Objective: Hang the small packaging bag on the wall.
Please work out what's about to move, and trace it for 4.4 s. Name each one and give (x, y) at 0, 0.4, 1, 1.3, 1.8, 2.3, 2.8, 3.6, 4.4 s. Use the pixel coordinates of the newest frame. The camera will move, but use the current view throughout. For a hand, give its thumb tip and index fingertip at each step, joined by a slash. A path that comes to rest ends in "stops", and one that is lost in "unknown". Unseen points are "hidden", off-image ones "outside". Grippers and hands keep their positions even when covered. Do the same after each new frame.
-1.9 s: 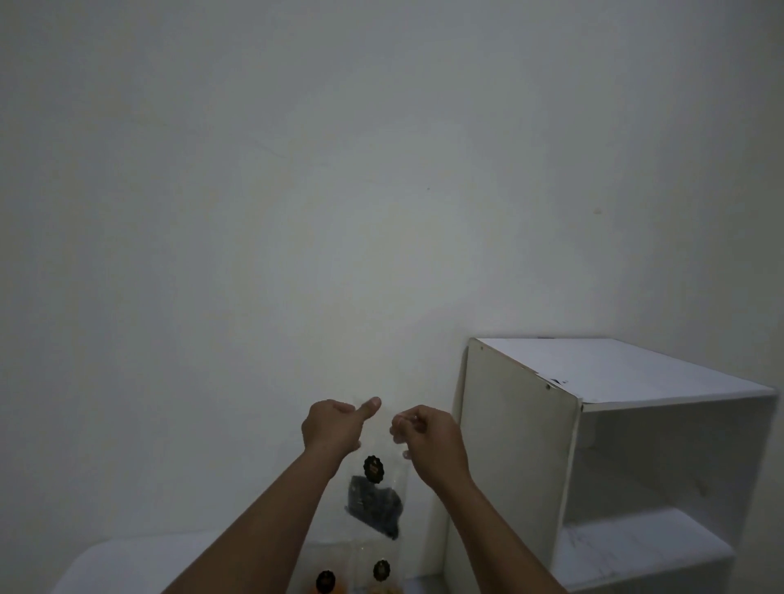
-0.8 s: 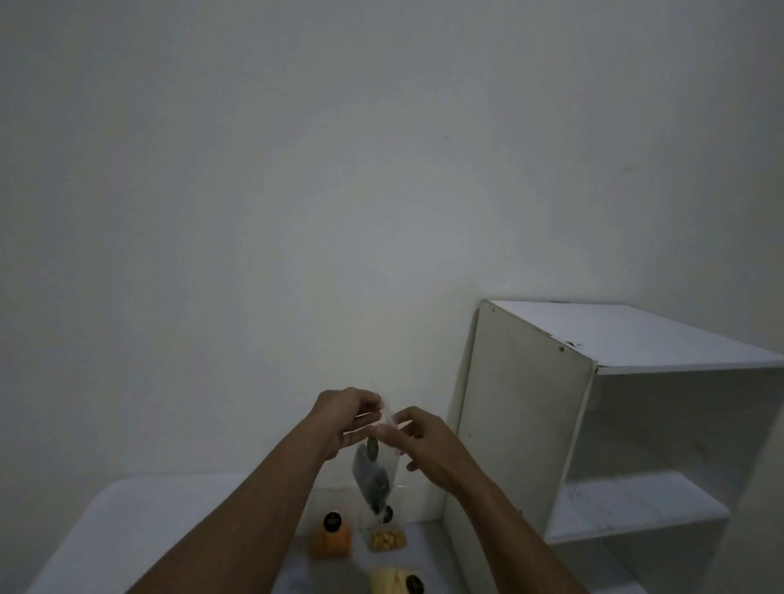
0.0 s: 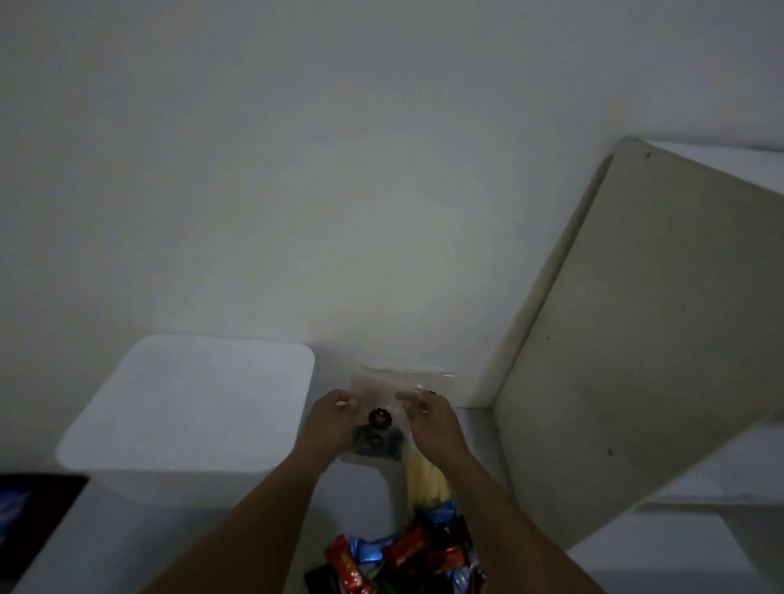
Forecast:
clear bag of dark snacks: (379, 425) (372, 425) (369, 405) (372, 416) stops
clear bag of yellow snack sticks: (425, 480) (425, 480) (425, 480) (425, 480) (444, 474) (424, 472) (404, 441) (407, 397) (425, 374)
left hand: (353, 401)/(360, 406) (348, 406)/(355, 410) (388, 420)/(389, 419) (445, 456)/(435, 437) (433, 457)/(427, 438) (406, 458)/(405, 439) (418, 391)/(408, 374) (416, 280)/(416, 280) (427, 261)/(421, 257)
right hand: (409, 402)/(393, 401) (405, 406)/(395, 407) (426, 422)/(423, 411) (453, 471)/(458, 471) (478, 487)/(495, 466) (489, 455)/(479, 449) (468, 368)/(451, 358) (468, 279)/(469, 279) (493, 277)/(487, 278)

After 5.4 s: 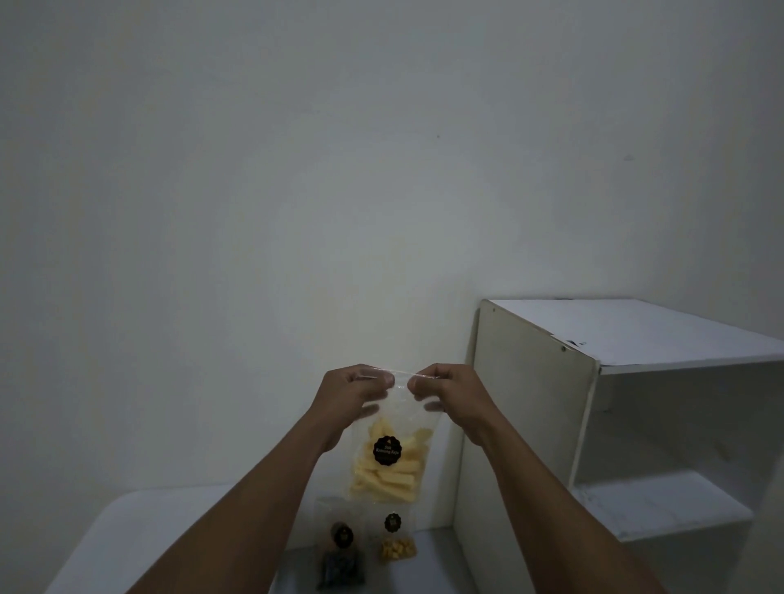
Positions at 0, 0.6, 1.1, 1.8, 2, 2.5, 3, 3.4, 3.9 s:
left hand: (391, 379)/(391, 380) (388, 382)/(391, 383) (388, 377)/(392, 383) (389, 377)/(386, 381) (389, 377)/(387, 382) (382, 376)/(381, 382) (384, 372)/(385, 380) (384, 381)/(384, 384) (389, 380)/(386, 398)

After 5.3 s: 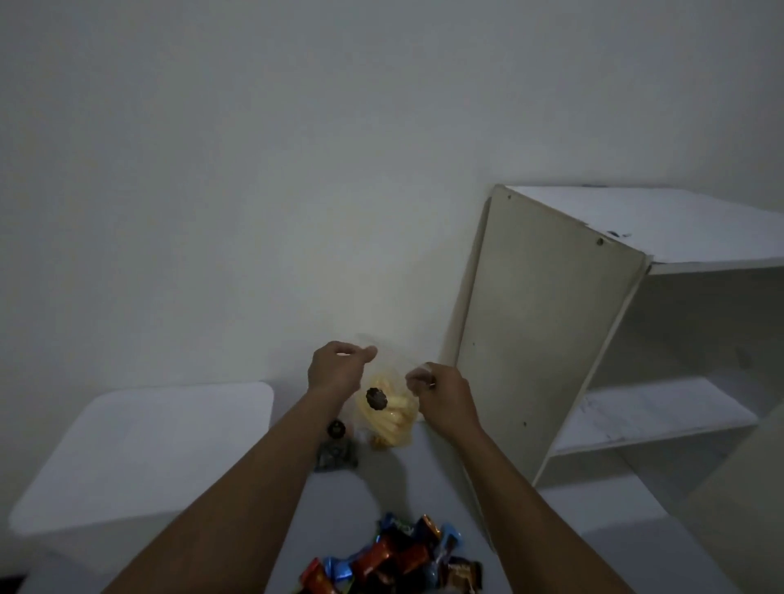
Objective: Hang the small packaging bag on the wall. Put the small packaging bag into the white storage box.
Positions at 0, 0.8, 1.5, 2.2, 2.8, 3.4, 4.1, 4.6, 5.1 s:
clear bag of yellow snack sticks: (385, 399) (397, 445) (397, 434) (389, 441) stops
white storage box lid: (153, 453) (153, 453) (153, 453) (153, 453) (176, 448) (177, 451) (156, 437) (135, 441) (69, 561)
left hand: (374, 344)/(363, 352) (376, 438)/(376, 433) (374, 435)/(379, 429) (243, 397)/(223, 387) (104, 457)/(69, 427) (101, 464)/(73, 450) (76, 439)/(48, 433) (43, 445)/(33, 412) outside
right hand: (420, 384)/(407, 390) (416, 425)/(423, 413) (418, 432)/(424, 419) (305, 396)/(335, 386) (213, 427)/(254, 408) (222, 439)/(257, 436) (209, 423)/(252, 403) (214, 431)/(259, 400) (187, 544)/(211, 497)

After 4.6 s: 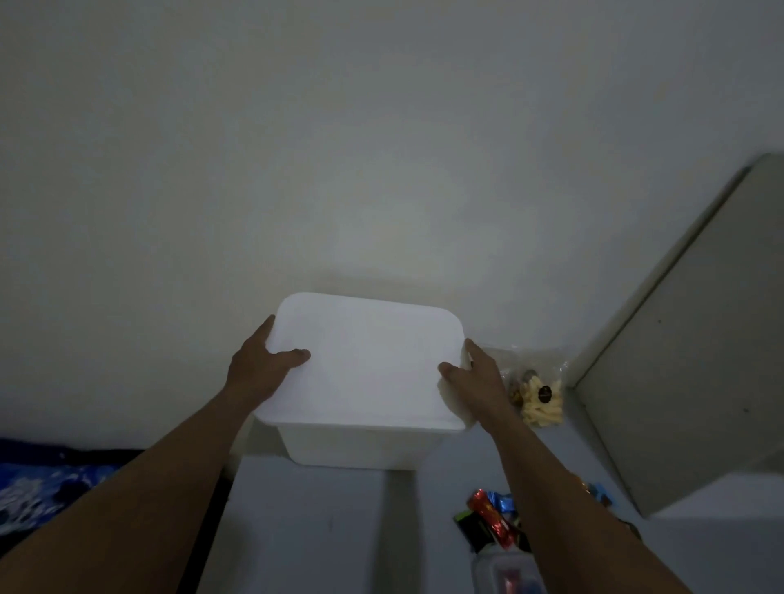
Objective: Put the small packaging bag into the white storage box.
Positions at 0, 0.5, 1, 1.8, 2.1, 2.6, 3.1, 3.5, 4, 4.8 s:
clear bag of yellow snack sticks: (543, 393) (543, 393) (543, 393) (543, 393) (543, 393) (543, 393) (543, 393) (543, 393) (545, 397) (531, 407)
white storage box lid: (366, 361) (366, 447) outside outside outside (349, 518) stops
left hand: (308, 352)/(274, 321) (293, 449)/(246, 397) outside/(234, 542) outside/(218, 588) outside/(218, 586) (368, 591)/(343, 530) (548, 502)/(508, 445) (554, 407)/(529, 387) (488, 376)/(468, 364) (498, 376)/(487, 372)
right hand: (442, 365)/(469, 342) (471, 462)/(473, 425) outside/(459, 557) outside outside outside/(475, 576) (590, 491)/(606, 476) (587, 409)/(596, 403) (554, 375)/(573, 359) (553, 377)/(552, 368)

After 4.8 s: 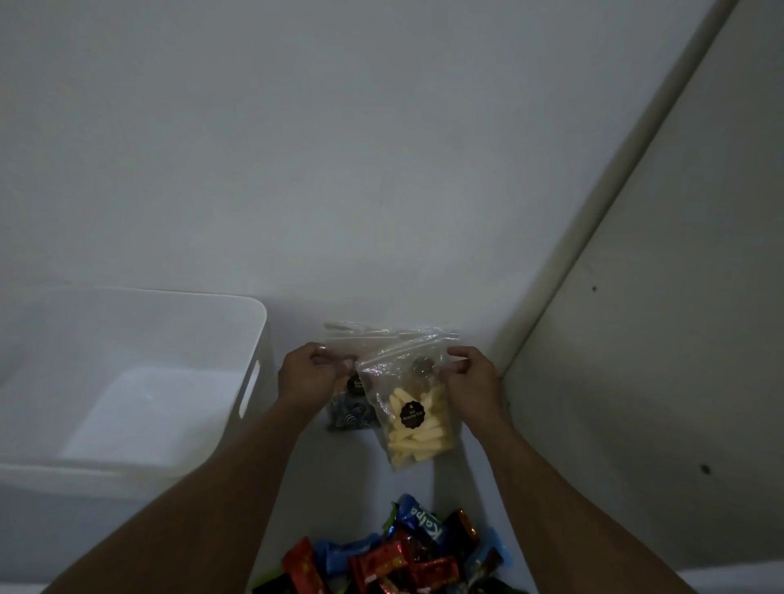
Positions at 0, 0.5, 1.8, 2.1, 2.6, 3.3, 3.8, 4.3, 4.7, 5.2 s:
clear bag of dark snacks: (353, 389) (347, 392) (130, 284) (20, 301) outside (115, 383) (200, 390) (215, 389) (210, 388) (219, 398)
clear bag of yellow snack sticks: (412, 409) (409, 421) (216, 354) (30, 344) (73, 360) (160, 361) (177, 351) stops
left hand: (354, 367)/(341, 362) (365, 364)/(347, 361) (64, 168)/(86, 163) outside outside (75, 334)/(81, 337) (175, 346)/(184, 342) (191, 343)/(198, 330) (192, 328)/(195, 311) (241, 341)/(242, 301)
right hand: (443, 369)/(443, 355) (429, 382)/(424, 368) (297, 187)/(288, 196) (160, 211)/(147, 212) (171, 288)/(149, 283) (209, 306)/(217, 297) (246, 361)/(263, 316) (240, 368)/(260, 319) (231, 356)/(255, 327) (316, 361)/(353, 336)

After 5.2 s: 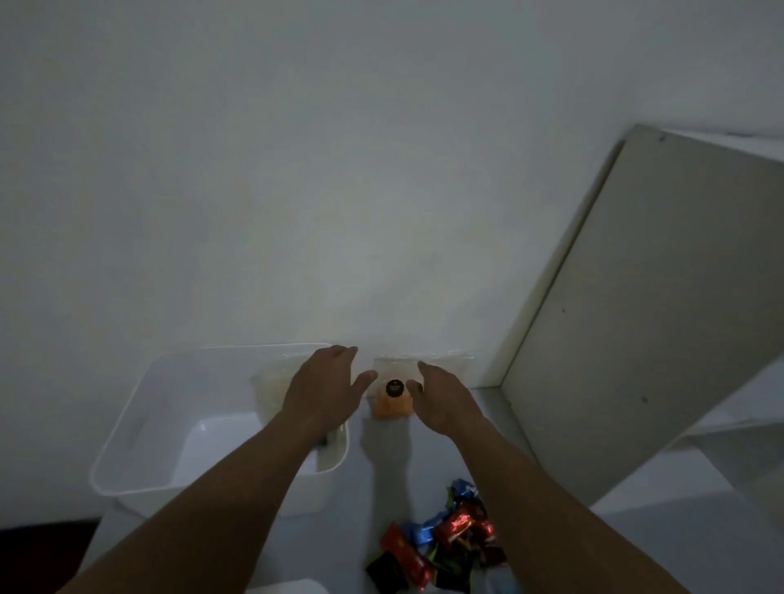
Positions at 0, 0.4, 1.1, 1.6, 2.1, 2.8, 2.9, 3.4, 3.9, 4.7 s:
clear bag of orange snacks: (393, 392) (393, 392) (411, 394) (422, 393) (394, 349) (225, 368) (211, 372) (203, 416) (243, 434) (305, 453)
clear bag of nuts: (448, 367) (448, 367) (455, 385) (474, 379) (478, 351) (300, 388) (286, 400) (276, 448) (280, 449) hidden
left hand: (372, 366)/(353, 342) (418, 376)/(396, 365) (396, 379)/(390, 375) (420, 372)/(423, 371) (388, 316)/(396, 309) (209, 320)/(223, 319) (190, 327)/(206, 326) (189, 375)/(195, 377) (234, 388)/(239, 391) (286, 421)/(301, 416)
right hand: (410, 376)/(423, 359) (468, 379)/(472, 370) (467, 380)/(469, 381) (475, 361)/(493, 372) (485, 317)/(480, 321) (339, 334)/(329, 337) (323, 347)/(314, 349) (301, 408)/(301, 405) (334, 382)/(331, 363) (333, 390)/(348, 360)

